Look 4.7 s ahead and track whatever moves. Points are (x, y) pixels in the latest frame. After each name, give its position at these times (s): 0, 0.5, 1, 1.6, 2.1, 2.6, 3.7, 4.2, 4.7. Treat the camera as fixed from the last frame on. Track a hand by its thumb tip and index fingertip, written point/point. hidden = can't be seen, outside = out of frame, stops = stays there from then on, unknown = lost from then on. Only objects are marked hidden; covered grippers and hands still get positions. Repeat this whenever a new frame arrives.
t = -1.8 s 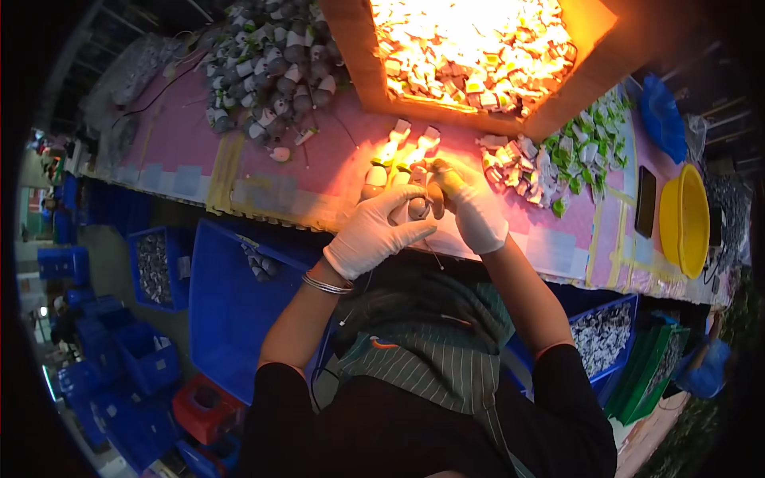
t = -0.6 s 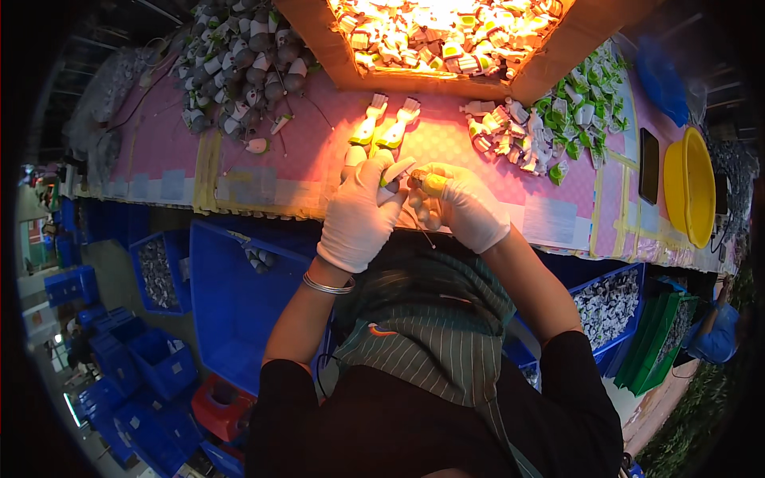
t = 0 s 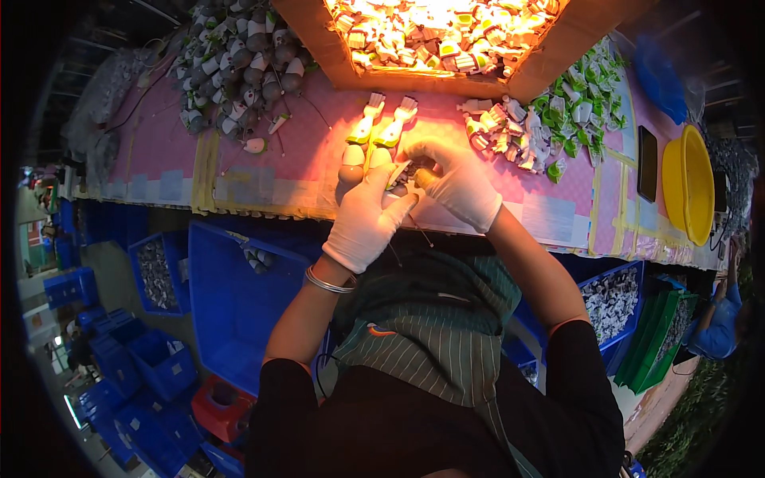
gray and white toy arm with cord: (398, 189) (389, 178) (395, 179) (414, 184) (431, 184) (423, 179) (408, 173) (395, 175) (413, 188)
white toy hand: hidden hidden (464, 163) (446, 135) (455, 137) (448, 128) (424, 108) (411, 110) (446, 145)
green and white plastic shell: hidden hidden hidden hidden hidden hidden (433, 160) (420, 152) (424, 179)
left hand: (414, 199)/(403, 178) (407, 185)/(401, 167) (414, 184)/(409, 172) (435, 190)/(427, 183) (447, 191)/(436, 157) (442, 187)/(433, 170) (435, 173)/(412, 145) (418, 184)/(402, 150) (430, 202)/(421, 168)
right hand: (414, 174)/(407, 159) (469, 140)/(473, 128) (460, 168)/(459, 156) (437, 162)/(446, 144) (442, 155)/(441, 139) (548, 171)/(555, 156) (427, 174)/(434, 150) (424, 159)/(421, 131) (415, 184)/(419, 166)

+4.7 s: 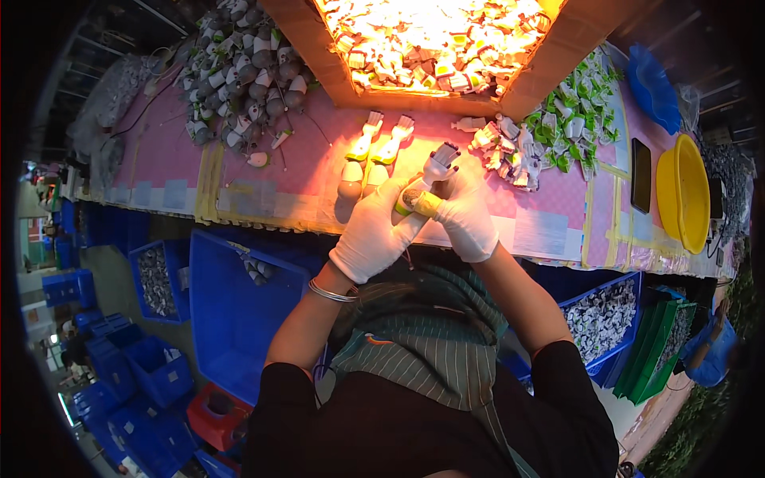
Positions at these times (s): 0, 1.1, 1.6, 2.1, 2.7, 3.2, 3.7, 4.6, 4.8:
gray and white toy arm with cord: (409, 203) (373, 169) (362, 169) stops
gray and white toy arm with cord: hidden hidden hidden (244, 140) (417, 204) (402, 203) (410, 205) (414, 200) (418, 207)
white toy hand: (441, 163) (385, 128) stops
green and white plastic shell: hidden hidden hidden hidden (442, 134) (430, 185) (419, 183) (417, 185) (421, 194)
left hand: (426, 217)/(417, 184) (380, 146)/(365, 128) (260, 112)/(243, 123) (244, 144)/(256, 138) (410, 188)/(433, 187) (419, 213)/(404, 181) (425, 206)/(415, 177) (429, 213)/(421, 186) (432, 216)/(425, 190)
right hand: (411, 199)/(415, 182) (442, 175)/(444, 149) (447, 178)/(445, 162) (444, 179)/(444, 165) (461, 146)/(441, 130) (438, 185)/(431, 176) (443, 190)/(432, 200) (437, 178)/(434, 165) (436, 190)/(431, 179)

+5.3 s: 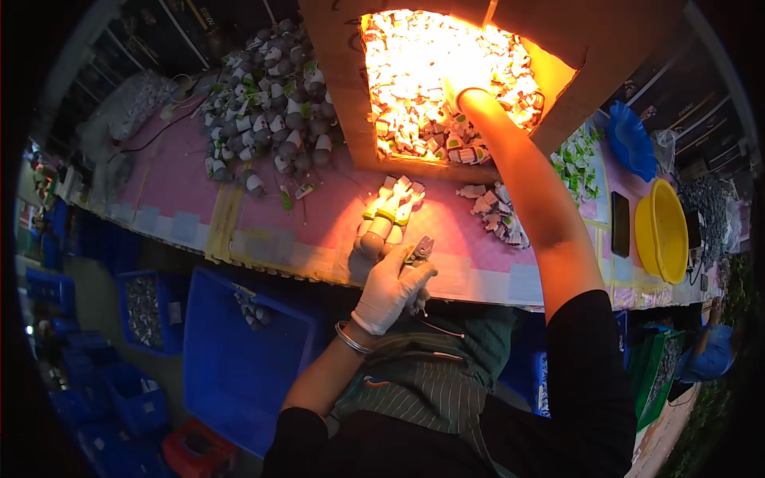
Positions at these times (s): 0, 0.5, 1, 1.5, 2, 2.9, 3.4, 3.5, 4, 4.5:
gray and white toy arm with cord: (414, 263) (417, 247) (433, 257) (434, 254) (431, 245) (435, 264) (434, 279) (415, 285) (340, 217) (360, 232)
white toy hand: hidden (445, 215) (456, 217) (459, 216) (447, 195) (465, 231) (457, 278) (438, 260) (355, 182) (374, 188)
green and white plastic shell: hidden hidden hidden hidden (454, 234) (443, 256) hidden hidden hidden hidden
left hand: (431, 265)/(427, 252) (432, 248)/(429, 251) (444, 260)/(434, 233) (449, 262)/(442, 254) (449, 249)/(437, 228) (449, 275)/(441, 247) (431, 287)/(432, 271) (433, 284)/(434, 282) (357, 206)/(353, 192) (254, 182)/(263, 171)
right hand: (447, 59)/(452, 59) (442, 222)/(431, 205) (445, 227)/(445, 218) (541, 229)/(535, 213) (451, 236)/(453, 225) (443, 254)/(443, 244) (449, 272)/(448, 286) (450, 286)/(445, 275) (429, 247)/(430, 219) (439, 244)/(436, 224)

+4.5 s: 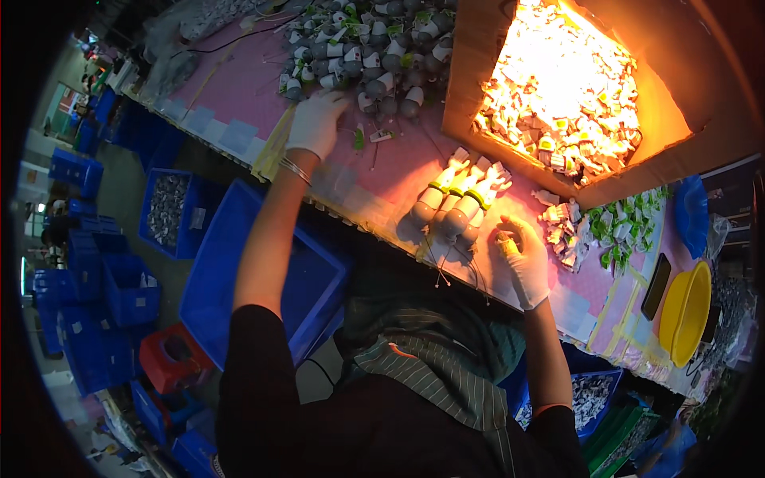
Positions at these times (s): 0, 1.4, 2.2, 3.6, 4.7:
gray and white toy arm with cord: hidden (480, 242) (478, 247) (489, 250) (506, 248)
left hand: (335, 111)/(348, 102) (490, 257)/(486, 215) (481, 253)/(486, 223) (504, 261)/(498, 246) (511, 262)/(510, 244)
right hand: (500, 237)/(503, 217) (515, 233)/(503, 233) (499, 240)/(500, 237) (526, 235)/(536, 214) (599, 253)/(614, 252)

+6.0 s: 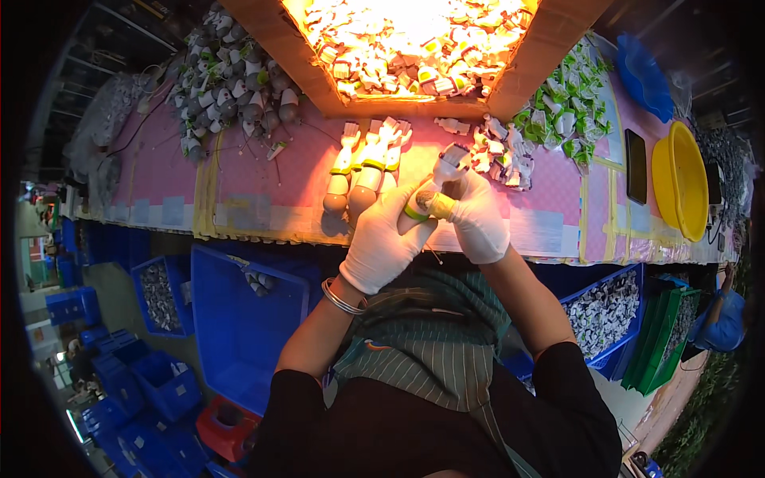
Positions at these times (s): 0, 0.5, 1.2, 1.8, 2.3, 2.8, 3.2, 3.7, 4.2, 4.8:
gray and white toy arm with cord: (415, 212) (398, 233) (330, 196) (340, 180) stops
gray and white toy arm with cord: hidden hidden hidden hidden (270, 122) (329, 207) (351, 207) (346, 198) (341, 202) (321, 176)
white toy hand: (452, 164) (402, 151) (345, 139) (363, 128) hidden hidden hidden hidden hidden hidden
green and white plastic shell: hidden hidden hidden hidden hidden (332, 150) (365, 156) (365, 171) (348, 171) (323, 161)
left hand: (432, 219)/(424, 181) (398, 244)/(393, 228) (349, 188)/(362, 185) (259, 87)/(249, 86) (278, 123)/(278, 124) (337, 204)/(346, 177) (377, 214)/(372, 183) (368, 197)/(352, 169) (364, 202)/(345, 167) (332, 180)/(316, 155)
right hand: (421, 198)/(423, 183) (420, 229)/(416, 239) (424, 184)/(428, 157) (457, 180)/(463, 159) (404, 156)/(399, 140) (345, 139)/(330, 142) (373, 157)/(370, 157) (378, 151)/(377, 164) (367, 165)/(358, 165) (341, 156)/(338, 155)

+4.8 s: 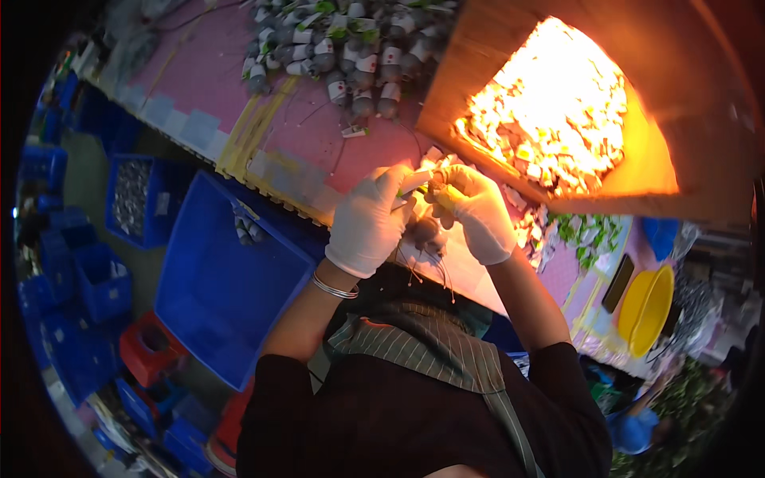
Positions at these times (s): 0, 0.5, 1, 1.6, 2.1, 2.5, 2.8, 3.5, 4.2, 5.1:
gray and white toy arm with cord: (404, 194) (382, 217) (407, 270) (437, 265) (418, 265) (418, 264) (433, 266) (438, 260) (429, 247) (401, 257)
white toy hand: hidden hidden hidden hidden (473, 205) (466, 206) (464, 234) (465, 227) (453, 216) (415, 210)
green and white plastic shell: (412, 182) (382, 199) (410, 257) hidden hidden hidden hidden hidden hidden hidden
left hand: (408, 200)/(410, 174) (397, 221)/(382, 195) (428, 280)/(415, 255) (454, 275)/(446, 259) (441, 273)/(432, 255) (440, 272)/(430, 255) (452, 277)/(443, 258) (446, 270)/(439, 244) (447, 261)/(441, 245) (419, 267)/(399, 242)
right hand: (433, 189)/(427, 183) (407, 204)/(406, 193) (428, 257)/(428, 242) (509, 192)/(507, 193) (481, 211)/(480, 210) (469, 211)/(475, 195) (456, 247)/(458, 231) (454, 242)/(456, 224) (577, 214)/(583, 198) (418, 260)/(416, 239)

